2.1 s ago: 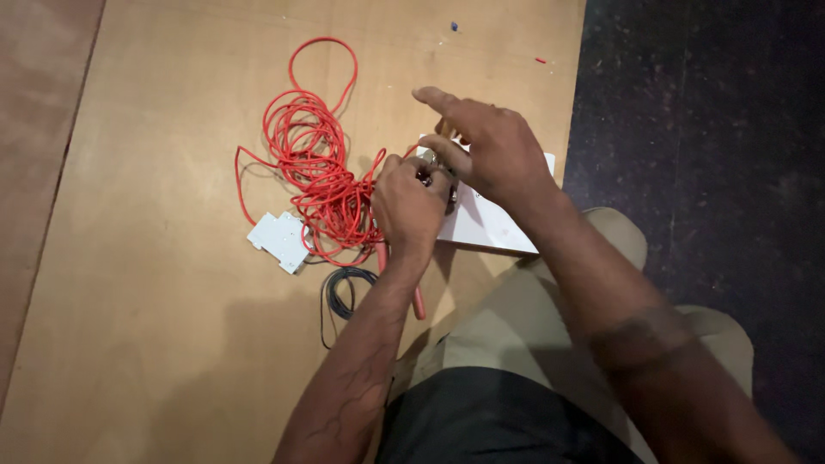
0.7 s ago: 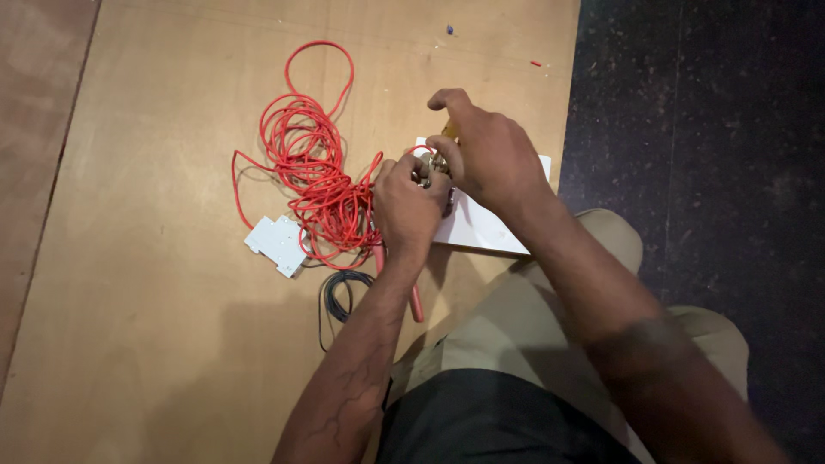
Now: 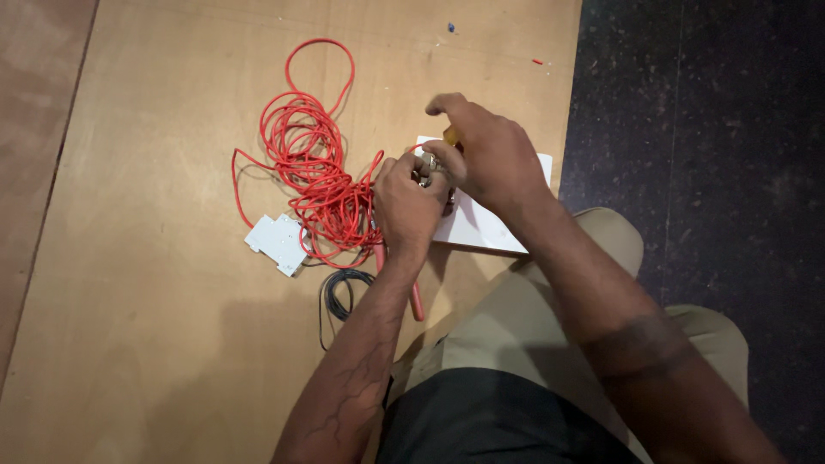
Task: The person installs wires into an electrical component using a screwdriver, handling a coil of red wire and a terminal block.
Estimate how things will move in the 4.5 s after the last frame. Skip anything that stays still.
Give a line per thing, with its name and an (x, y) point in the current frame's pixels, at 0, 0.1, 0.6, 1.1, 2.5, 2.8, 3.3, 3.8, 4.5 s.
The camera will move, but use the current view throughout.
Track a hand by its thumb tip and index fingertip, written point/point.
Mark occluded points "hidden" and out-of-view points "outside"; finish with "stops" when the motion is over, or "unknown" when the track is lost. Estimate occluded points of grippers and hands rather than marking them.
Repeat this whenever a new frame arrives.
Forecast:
yellow-handled screwdriver: (450, 137) (451, 135) (454, 129) (448, 135) (448, 134) (437, 140) (434, 142) (438, 132) (444, 134)
left hand: (438, 168)/(424, 171) (437, 168)/(424, 173) (436, 170)/(421, 175) (428, 164)/(419, 166) (417, 172)/(425, 175) (417, 171)/(422, 174) (420, 171)/(424, 173) (441, 170)/(425, 183) (430, 175)/(424, 181)
right hand: (432, 149)/(435, 107) (438, 147)/(444, 110) (441, 143)/(446, 97) (441, 147)/(437, 109) (444, 146)/(433, 103) (428, 152)/(419, 114) (432, 153)/(420, 110) (437, 146)/(434, 107) (433, 148)/(440, 114)

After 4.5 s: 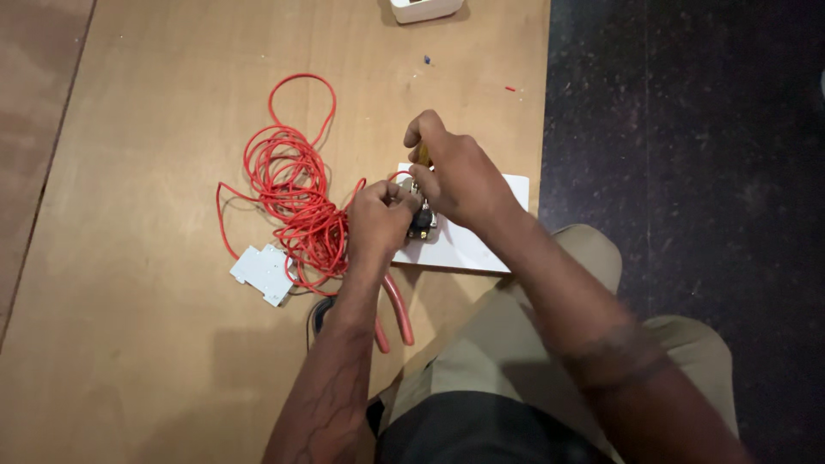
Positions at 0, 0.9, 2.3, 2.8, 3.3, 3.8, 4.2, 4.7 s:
yellow-handled screwdriver: (423, 157) (426, 153) (421, 156) (426, 158) (422, 160) (450, 178) (470, 190) (451, 206)
left hand: (415, 196)/(409, 202) (405, 192)/(416, 195) (402, 200)/(411, 189) (425, 231)/(416, 196) (417, 227)/(414, 195) (418, 193)/(402, 191) (411, 196)/(407, 197) (402, 199)/(416, 198)
right hand: (414, 171)/(417, 139) (419, 168)/(423, 135) (417, 167)/(424, 132) (436, 171)/(434, 155) (425, 174)/(424, 162) (436, 175)/(438, 163) (452, 206)/(452, 201) (444, 223)/(436, 204)

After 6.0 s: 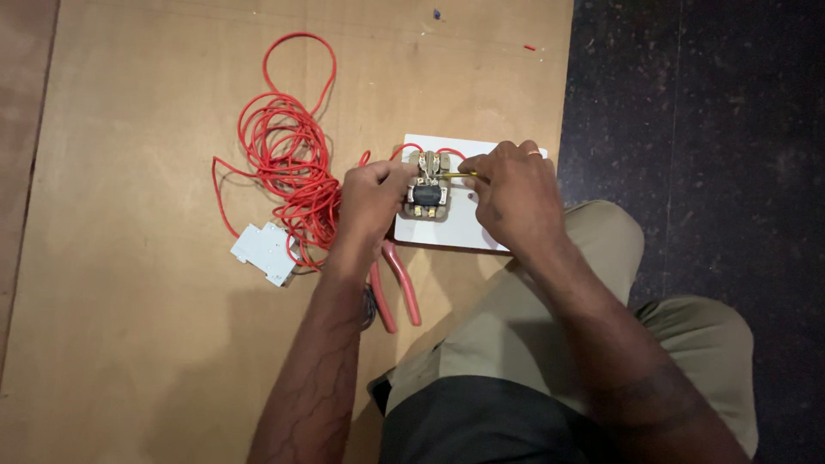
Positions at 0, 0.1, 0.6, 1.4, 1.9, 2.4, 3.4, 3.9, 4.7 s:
yellow-handled screwdriver: (469, 175) (467, 175) (453, 158) (456, 171) (441, 177) (446, 178) (450, 180) (455, 176) (476, 184)
left hand: (410, 168)/(420, 178) (408, 174)/(416, 171) (407, 172)/(412, 168) (441, 215)/(419, 178) (444, 219)/(418, 183) (446, 222)/(424, 182) (437, 217)/(413, 183) stops
right hand: (471, 180)/(465, 166) (469, 182)/(465, 170) (451, 163)/(451, 147) (466, 184)/(459, 163) (479, 179)/(445, 169) (482, 173)/(450, 169) (471, 189)/(455, 173) (476, 185)/(463, 169) (486, 213)/(456, 182)

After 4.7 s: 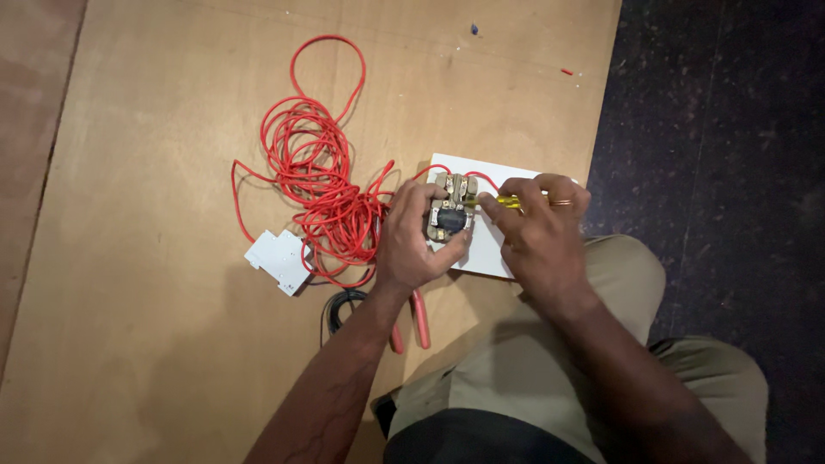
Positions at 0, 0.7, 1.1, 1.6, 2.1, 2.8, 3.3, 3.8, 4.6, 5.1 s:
yellow-handled screwdriver: (503, 201) (499, 201) (505, 192) (500, 196) (495, 199) (524, 212) (518, 207) (493, 185) (454, 182) (457, 181)
right hand: (510, 232)/(483, 198) (502, 222)/(477, 199) (510, 214)/(482, 191) (475, 214)/(481, 196) (490, 208)/(479, 190) (504, 226)/(512, 213) (492, 220)/(496, 212) (467, 198)/(472, 187) (444, 199)/(452, 182) (443, 207)/(459, 188)

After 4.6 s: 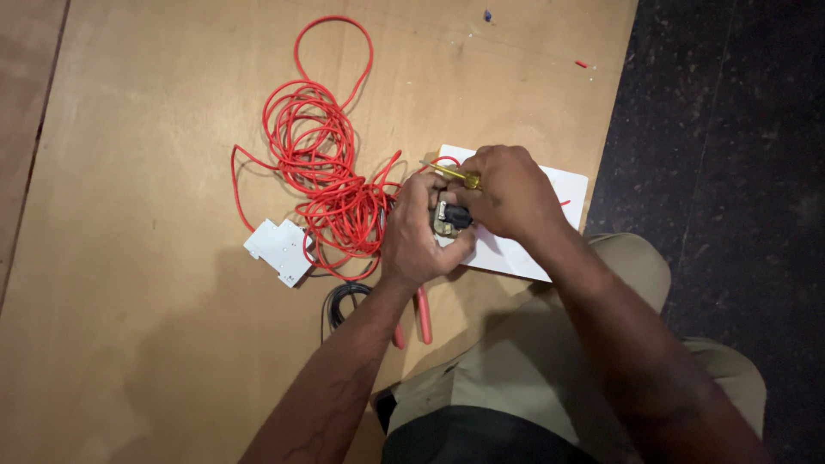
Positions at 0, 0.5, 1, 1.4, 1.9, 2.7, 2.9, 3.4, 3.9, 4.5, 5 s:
yellow-handled screwdriver: (462, 177) (464, 176) (470, 178) (460, 192) (483, 180) (470, 191) (472, 184) (470, 179) (457, 189) stops
right hand: (451, 194)/(459, 177) (450, 202)/(466, 183) (450, 197)/(462, 182) (453, 204)/(455, 189) (461, 186)/(472, 179) (471, 206)/(460, 190) (470, 202)/(454, 185) (466, 202)/(459, 183) (468, 200)/(444, 189) (468, 201)/(467, 189) (467, 205)/(461, 190)

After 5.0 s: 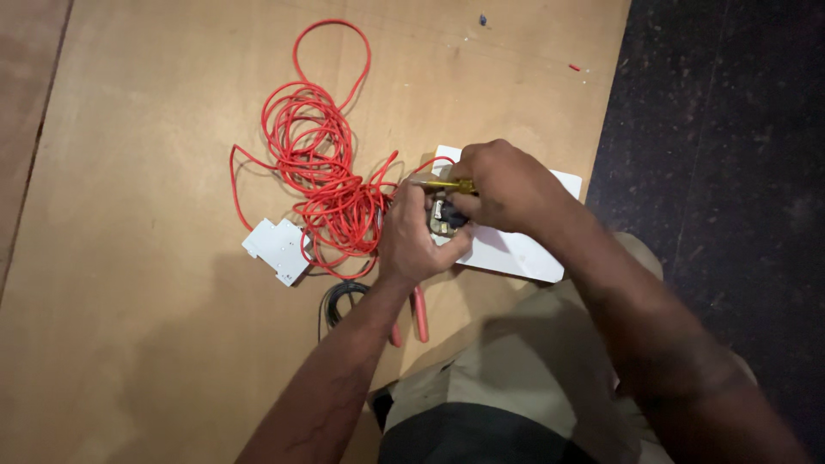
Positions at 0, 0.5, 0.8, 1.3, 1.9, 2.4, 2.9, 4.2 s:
yellow-handled screwdriver: (454, 186) (478, 170) (524, 180) (458, 194) (445, 191) (447, 192) (459, 187) (489, 156)
left hand: (466, 228)/(437, 188) (471, 223)/(447, 175) (528, 243)/(503, 185) (467, 241)/(439, 199) (468, 238)/(441, 196) (474, 236)/(440, 197) (466, 234)/(439, 195) (465, 233)/(440, 197)
right hand: (460, 204)/(454, 190) (468, 191)/(476, 171) (522, 204)/(541, 189) (462, 215)/(459, 197) (444, 209)/(462, 203) (451, 207)/(468, 202) (452, 202)/(464, 195) (489, 171)/(485, 166)

